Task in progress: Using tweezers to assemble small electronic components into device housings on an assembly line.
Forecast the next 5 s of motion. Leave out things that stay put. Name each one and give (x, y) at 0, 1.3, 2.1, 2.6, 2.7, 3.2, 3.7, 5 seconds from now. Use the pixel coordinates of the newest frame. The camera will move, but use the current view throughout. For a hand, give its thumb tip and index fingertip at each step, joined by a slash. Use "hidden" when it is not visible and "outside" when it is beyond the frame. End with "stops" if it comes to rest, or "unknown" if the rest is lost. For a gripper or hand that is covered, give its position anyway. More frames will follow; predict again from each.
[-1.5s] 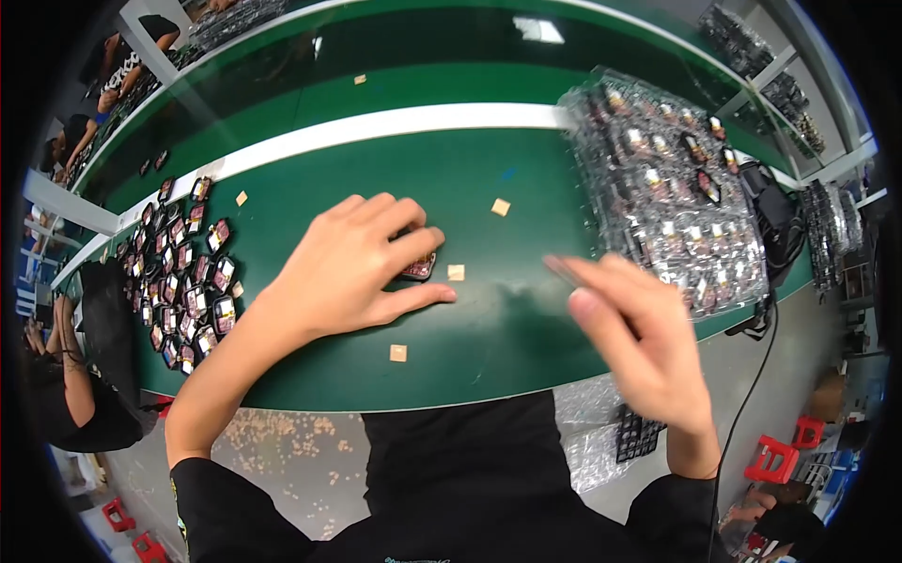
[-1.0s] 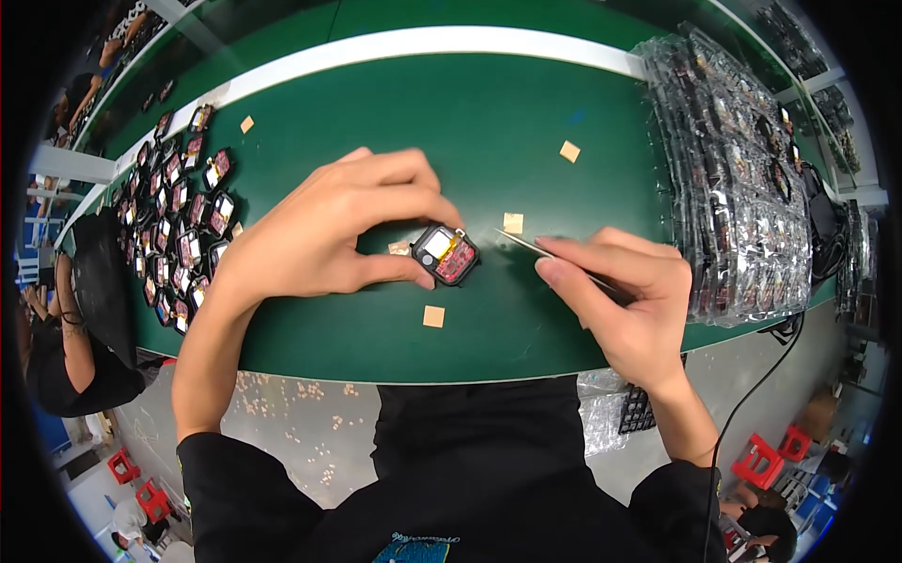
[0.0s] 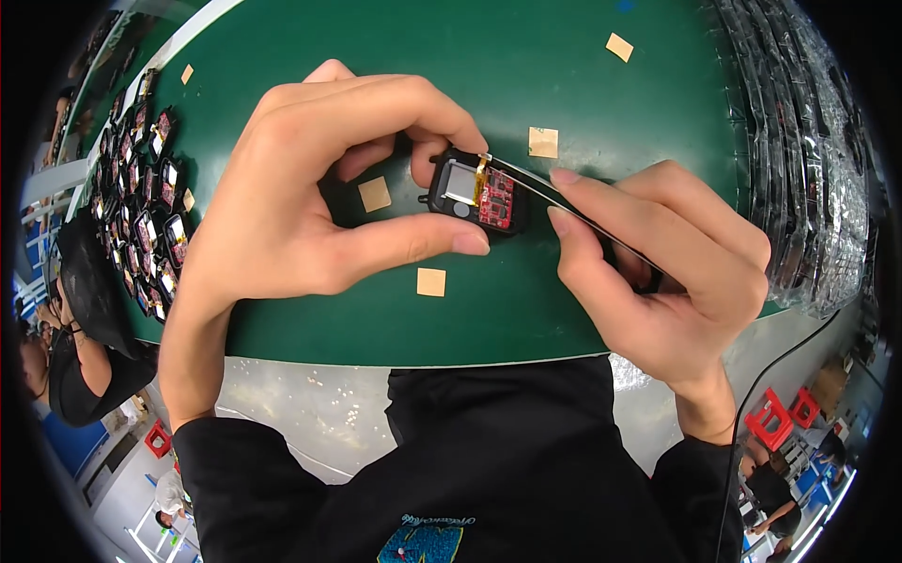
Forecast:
metal tweezers: (575, 213) (578, 222) (556, 205) (575, 223) (573, 223) (563, 230) (578, 218) hidden
black watch housing with red circuit board: (475, 191) (459, 202) (467, 194) (458, 201) (456, 201) (450, 206) (455, 202) (863, 169)
left hand: (436, 255)/(459, 145) (423, 270)/(453, 161) (430, 259)/(468, 150) (418, 275)/(460, 155) (419, 279)/(457, 157) (418, 277)/(448, 165) (424, 257)/(459, 158) outside
right hand: (579, 215)/(565, 176) (564, 220)/(549, 194) (569, 212)/(555, 184) (567, 225)/(553, 199) (566, 224)/(552, 199) (557, 228)/(539, 206) (571, 217)/(562, 191) unknown

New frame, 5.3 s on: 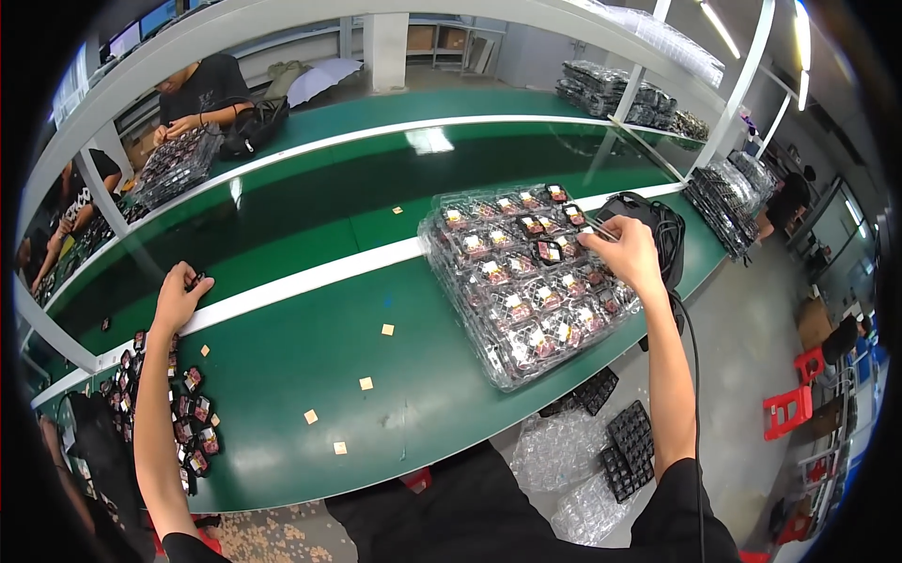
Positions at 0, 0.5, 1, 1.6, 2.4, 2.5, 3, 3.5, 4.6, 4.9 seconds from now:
metal tweezers: (600, 229) (504, 289) (361, 370) (380, 372) (384, 383) (383, 383) (379, 385) (378, 389) (379, 393) (377, 381)
black watch housing with red circuit board: (194, 281) (236, 305) (300, 380) (319, 378) (330, 384) (329, 384) (327, 391) stops
left hand: (207, 281)/(191, 282) (253, 319)/(234, 315) (331, 407)/(322, 351) (330, 402)/(324, 363) (337, 419)/(332, 371) (336, 419)/(332, 372) (329, 431)/(331, 380) (329, 429)/(329, 381) (328, 424)/(331, 386) (329, 418)/(333, 379)
right hand: (584, 237)/(605, 235) (486, 329)/(491, 302) (372, 379)/(364, 365) (380, 378)/(372, 366) (383, 386)/(368, 374) (382, 386)/(366, 372) (378, 391)/(366, 381) (378, 394)/(364, 384) (378, 394)/(364, 386) (378, 382)/(372, 376)

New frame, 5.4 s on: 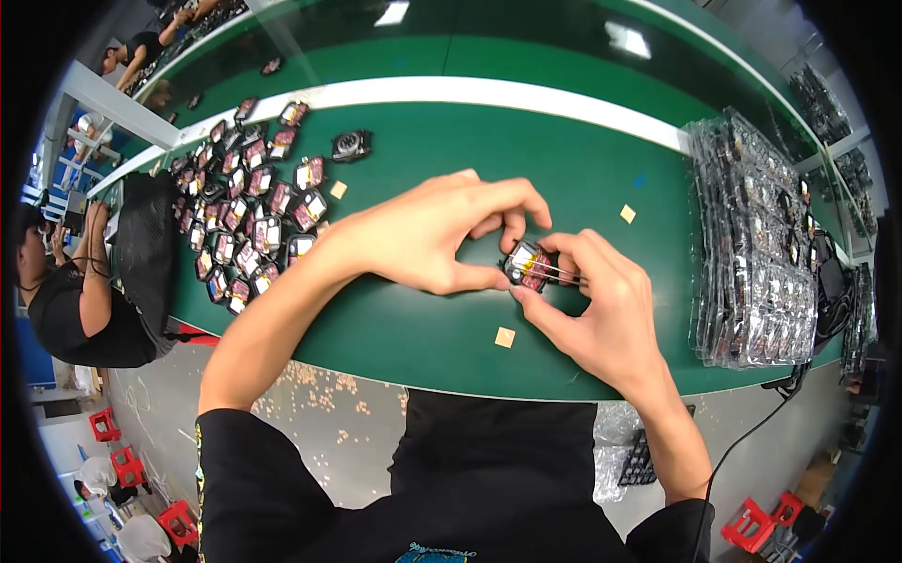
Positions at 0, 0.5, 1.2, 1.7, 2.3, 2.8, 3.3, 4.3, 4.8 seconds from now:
metal tweezers: (558, 273) (656, 262) (772, 250) (601, 278) (592, 297) stops
black watch housing with red circuit board: (527, 265) (723, 225) (802, 224) stops
black watch housing with red circuit board: (351, 145) (332, 142) (523, 237) (536, 275) stops
left hand: (494, 286)/(545, 227) (326, 169)/(327, 128) (507, 217)/(525, 207) (511, 304)/(543, 250) (510, 320)/(541, 250) (513, 313)/(536, 244) (499, 326)/(531, 252) (497, 322)/(528, 257) (504, 319)/(535, 252)
right hand: (531, 292)/(550, 248) (718, 247)/(743, 216) (754, 252)/(753, 230) (589, 280)/(587, 258) (585, 297)/(582, 284) (587, 296)/(583, 268) (585, 301)/(579, 281) (581, 301)/(573, 283) (584, 300)/(581, 275)

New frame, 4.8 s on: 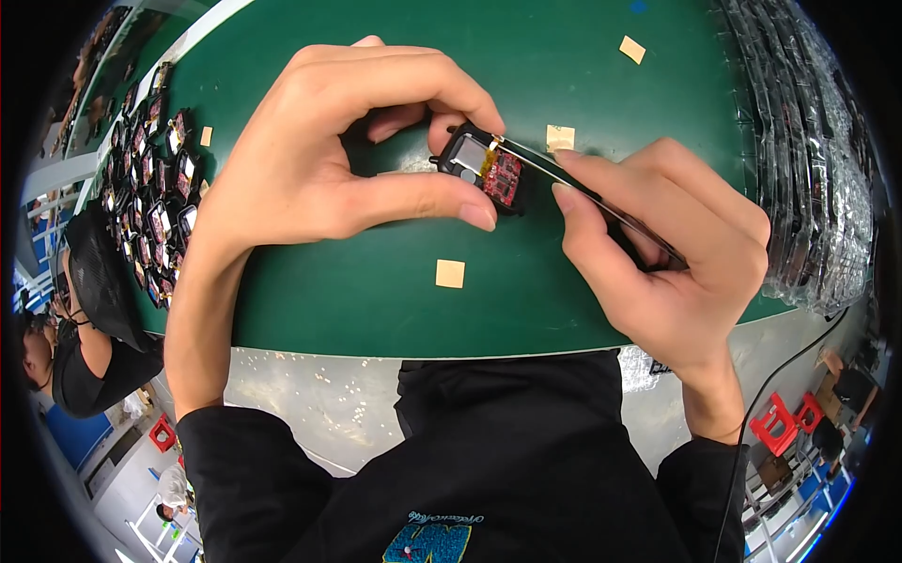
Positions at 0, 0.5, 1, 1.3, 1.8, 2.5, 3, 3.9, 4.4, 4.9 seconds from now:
metal tweezers: (589, 194) (583, 192) (580, 199) (583, 202) (592, 206) (538, 180) (615, 140) (783, 71) (614, 105) (613, 173)
black watch housing with red circuit board: (482, 167) (474, 172) (473, 178) (477, 180) (480, 182) (512, 193) hidden hidden hidden hidden
black watch housing with red circuit board: hidden hidden hidden hidden hidden hidden outside (522, 64) (567, 34) (539, 89)
left hand: (457, 242)/(485, 128) (445, 253)/(475, 130) (442, 256)/(475, 137) (442, 256)/(468, 147) (445, 249)/(478, 145) (427, 197)/(494, 103) outside (477, 127)/(494, 45) (481, 136)/(501, 30) (487, 211)/(517, 108)
right hand: (583, 194)/(570, 156) (580, 197)/(564, 163) (577, 202)/(559, 176) (570, 199)/(555, 175) (583, 204)/(569, 177) (497, 220)/(527, 155) unknown

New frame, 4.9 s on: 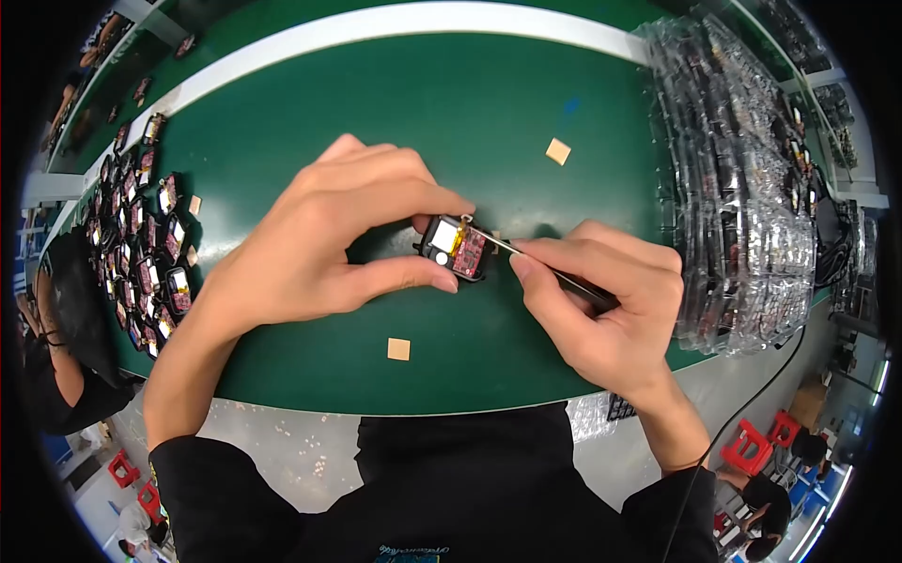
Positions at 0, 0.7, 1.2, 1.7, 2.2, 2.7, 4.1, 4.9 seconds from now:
metal tweezers: (538, 263) (534, 259) (536, 262) (531, 266) (529, 271) (546, 267) (517, 253) (494, 262)
black watch housing with red circuit board: (455, 246) (459, 238) (449, 256) (443, 265) (450, 270) (447, 272) (449, 350) (499, 344)
left hand: (434, 296)/(461, 210) (439, 297)/(453, 205) (419, 317)/(445, 213) (420, 318)/(444, 217) (422, 315)/(441, 220) (419, 288)/(456, 213) (307, 1)/outside (246, 40)/(223, 39)
right hand: (527, 261)/(526, 245) (532, 260)/(526, 229) (528, 268)/(522, 246) (525, 271)/(515, 250) (525, 273)/(514, 252) (533, 266)/(524, 242) (473, 281)/(498, 241) (461, 285)/(489, 241)

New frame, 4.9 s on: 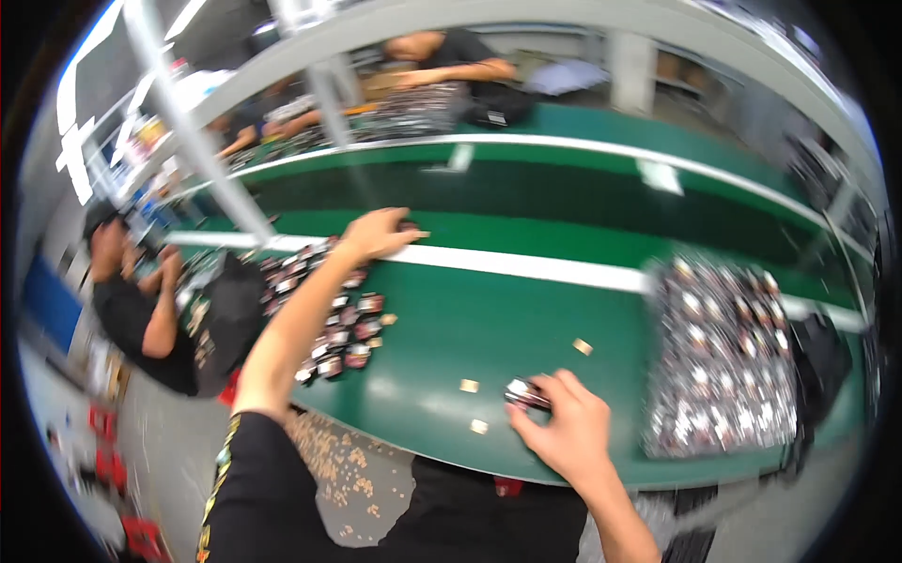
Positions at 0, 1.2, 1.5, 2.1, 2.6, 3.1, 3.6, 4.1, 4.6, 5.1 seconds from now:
metal tweezers: (536, 398) (736, 356) (770, 344) (774, 334) (560, 361) (544, 359) (541, 363) (539, 383) stops
black watch housing with red circuit board: (523, 394) (743, 333) (760, 335) hidden hidden hidden hidden hidden hidden hidden
black watch housing with red circuit board: hidden (416, 233) (447, 222) (497, 281) (489, 365) (496, 373) (497, 381) (500, 374) stops
black watch housing with red circuit board: (407, 227) hidden hidden (392, 263) (392, 263) (392, 263) (392, 263) hidden hidden hidden
left hand: (421, 234)/(403, 222) (427, 237)/(421, 216) (457, 229)/(447, 219) (497, 296)/(510, 278) (492, 392)/(504, 336) (472, 393)/(507, 357) (478, 401)/(503, 363) (485, 397)/(505, 357) (484, 398)/(506, 355) (484, 390)/(497, 353)
right hand: (515, 408)/(535, 387) (736, 335)/(751, 344) (757, 342)/(769, 340) (760, 334)/(773, 329) (560, 370)/(556, 354) (544, 368)/(542, 360) (546, 375)/(542, 359) (539, 385)/(536, 378) (539, 383)/(534, 372) (534, 382)/(527, 363)

